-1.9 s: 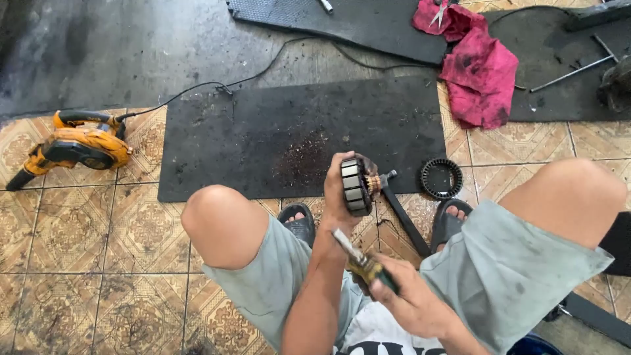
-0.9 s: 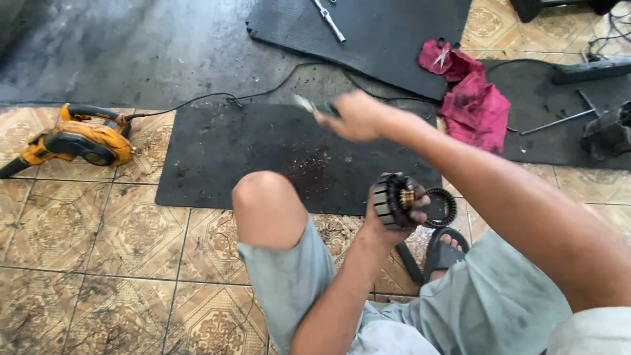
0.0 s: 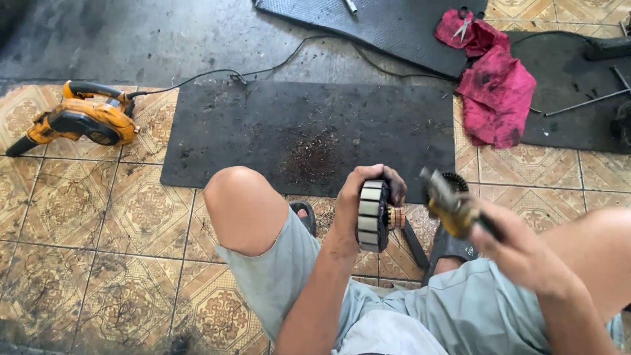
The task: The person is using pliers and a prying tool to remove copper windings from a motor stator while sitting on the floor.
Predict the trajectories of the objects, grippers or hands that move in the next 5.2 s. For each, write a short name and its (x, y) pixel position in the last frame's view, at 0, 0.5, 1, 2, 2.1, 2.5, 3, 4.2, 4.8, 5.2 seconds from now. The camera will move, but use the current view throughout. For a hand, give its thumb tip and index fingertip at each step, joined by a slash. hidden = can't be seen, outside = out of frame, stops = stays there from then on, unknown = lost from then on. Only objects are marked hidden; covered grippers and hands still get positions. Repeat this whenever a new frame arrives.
round motor armature with copper windings: (376, 215) (374, 206) (367, 188) (360, 205) (361, 203) (360, 201) (365, 195) (338, 211) (339, 217) (338, 225)
yellow and green handled pliers: (452, 204) (443, 244) (422, 259) (401, 264) (400, 262) (396, 262) (390, 259) (386, 247) (377, 252) (377, 258)
left hand: (380, 169)/(393, 194) (364, 161)/(385, 182) (327, 155)/(350, 175) (329, 212)/(346, 191) (331, 207)/(344, 191) (327, 199)/(344, 184) (324, 177)/(347, 174) (350, 155)/(356, 193) (355, 158)/(358, 202) (358, 167)/(359, 216)
right hand: (468, 235)/(457, 241) (450, 272)/(451, 262) (457, 277)/(433, 264) (432, 259)/(420, 301) (430, 261)/(425, 299) (422, 270)/(413, 297) (402, 281)/(387, 295) (395, 250)/(379, 252) (384, 253)/(388, 275) (383, 254)/(377, 269)

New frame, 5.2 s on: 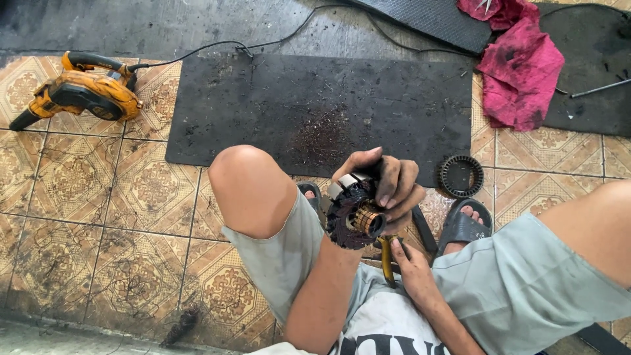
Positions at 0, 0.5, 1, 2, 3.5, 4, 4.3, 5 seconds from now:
round motor armature with copper windings: (355, 212) (354, 208) (349, 207) (331, 198) (352, 206) (353, 206) (351, 210) (361, 203)
left hand: (379, 150)/(379, 203) (368, 145)/(415, 157) (348, 138)/(373, 194) (329, 137)/(341, 180) (346, 142)/(367, 185) (347, 143)/(369, 187) (356, 143)/(376, 193) (386, 133)/(397, 193)

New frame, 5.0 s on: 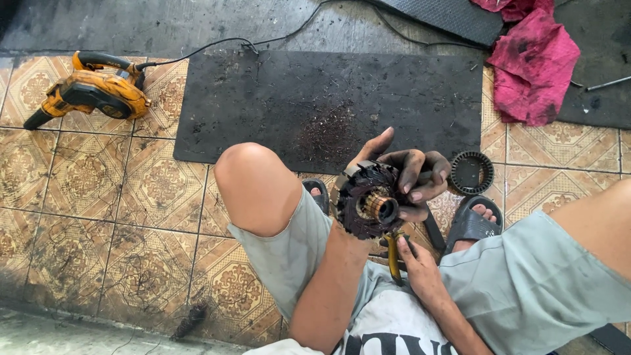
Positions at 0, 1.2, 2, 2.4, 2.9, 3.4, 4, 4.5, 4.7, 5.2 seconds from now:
round motor armature with copper windings: (367, 200) (364, 197) (361, 214) (364, 214) (377, 215) (381, 217) (391, 208) (397, 214) (396, 214) (402, 216)
yellow and green handled pliers: (392, 241) (408, 288) (395, 294) (396, 294) (402, 292) (406, 290) (413, 280) stops
left hand: (392, 129)/(404, 190) (368, 126)/(394, 178) (361, 144)/(396, 199) (366, 140)/(398, 199) (388, 144)/(411, 200) (394, 148)/(413, 201) (399, 142)/(417, 185) (418, 152)/(435, 182) (416, 153)/(427, 195) (425, 156)/(435, 193)
right hand: (400, 238)/(400, 259) (446, 303)/(422, 297) (430, 298)/(429, 318) (427, 300)/(422, 316) (433, 302)/(413, 296) (443, 336)/(422, 299) (443, 284)/(425, 288) (443, 293)/(424, 291) (441, 292)/(431, 288) (443, 293)/(433, 292)

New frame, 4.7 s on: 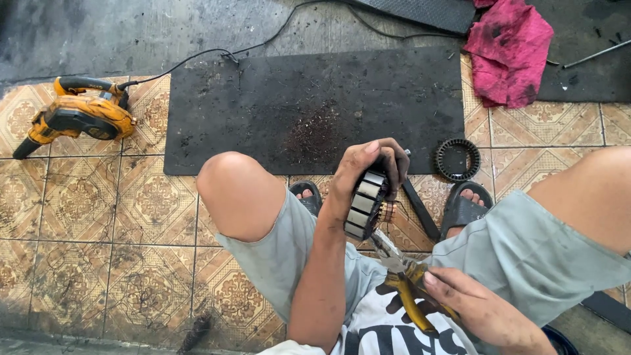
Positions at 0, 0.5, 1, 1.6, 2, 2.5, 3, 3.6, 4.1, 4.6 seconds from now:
round motor armature with copper windings: (368, 205) (374, 206) (362, 184) (359, 181) (360, 195) (366, 202) (372, 201) (380, 199) (379, 198) (368, 145)
yellow and green handled pliers: (400, 271) (402, 274) (403, 262) (394, 265) (398, 270) (403, 275) (404, 267) (402, 265) (399, 268) (456, 194)
left hand: (380, 145)/(397, 184) (388, 146)/(404, 181) (371, 129)/(384, 164) (363, 126)/(379, 160) (372, 135)/(383, 175) (383, 143)/(390, 185) (395, 150)/(401, 191) (405, 154)/(408, 191) (400, 152)/(407, 190) (333, 118)/(372, 122)
right hand: (429, 278)/(421, 275) (431, 278)/(423, 279) (433, 265)/(409, 268) (426, 267)/(411, 271) (435, 271)/(415, 276) (435, 276)/(422, 276) (430, 271)/(418, 271) (429, 266)/(403, 266) (422, 268)/(398, 276) (482, 202)/(446, 198)

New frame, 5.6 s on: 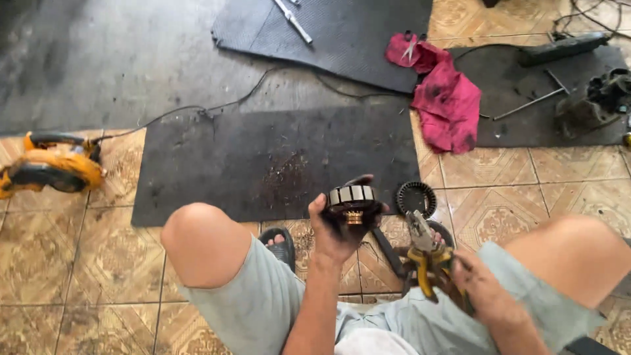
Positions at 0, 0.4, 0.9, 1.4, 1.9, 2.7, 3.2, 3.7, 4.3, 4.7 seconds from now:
yellow and green handled pliers: (426, 249) (426, 242) (421, 242) (420, 242) (417, 246) (406, 262) (406, 262) (405, 260) (406, 264) (409, 260)
left hand: (324, 196)/(371, 178) (312, 194)/(372, 193) (306, 200)/(377, 198) (312, 189)/(366, 187) (322, 186)/(366, 181) (341, 200)/(355, 190) (348, 205)/(358, 186) (348, 206)/(359, 187) (330, 192)/(369, 188) (344, 209)/(360, 194)
right hand: (452, 263)/(438, 257) (442, 265)/(424, 251) (438, 262)/(423, 253) (436, 262)/(416, 253) (435, 264)/(411, 250) (426, 274)/(393, 268) (427, 272)/(393, 270) (426, 268)/(389, 271) (419, 286)/(407, 285) (423, 280)/(420, 292)

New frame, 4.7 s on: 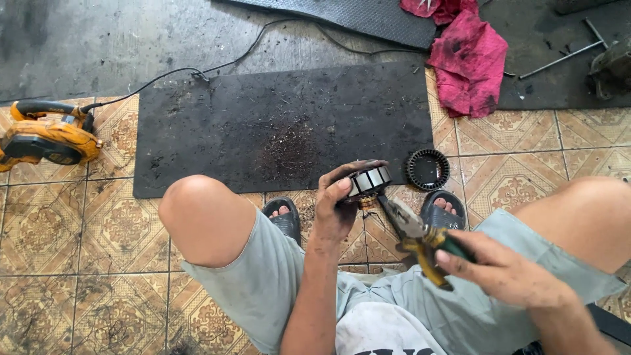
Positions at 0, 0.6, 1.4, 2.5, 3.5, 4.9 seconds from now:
round motor armature with copper windings: (364, 184) (365, 190) (355, 182) (346, 174) (345, 180) (338, 170)
yellow and green handled pliers: (421, 239) (430, 225) (403, 224) (424, 201) (424, 207) (402, 217)
left hand: (350, 185)/(369, 168) (363, 192)/(376, 173) (341, 183)/(357, 165) (312, 162)/(345, 156) (322, 175)/(351, 163) (367, 174)/(316, 154)
right hand: (436, 260)/(431, 271) (446, 243)/(435, 240) (418, 237)/(416, 250) (446, 217)/(417, 223) (445, 226)/(412, 218) (425, 230)/(397, 226)

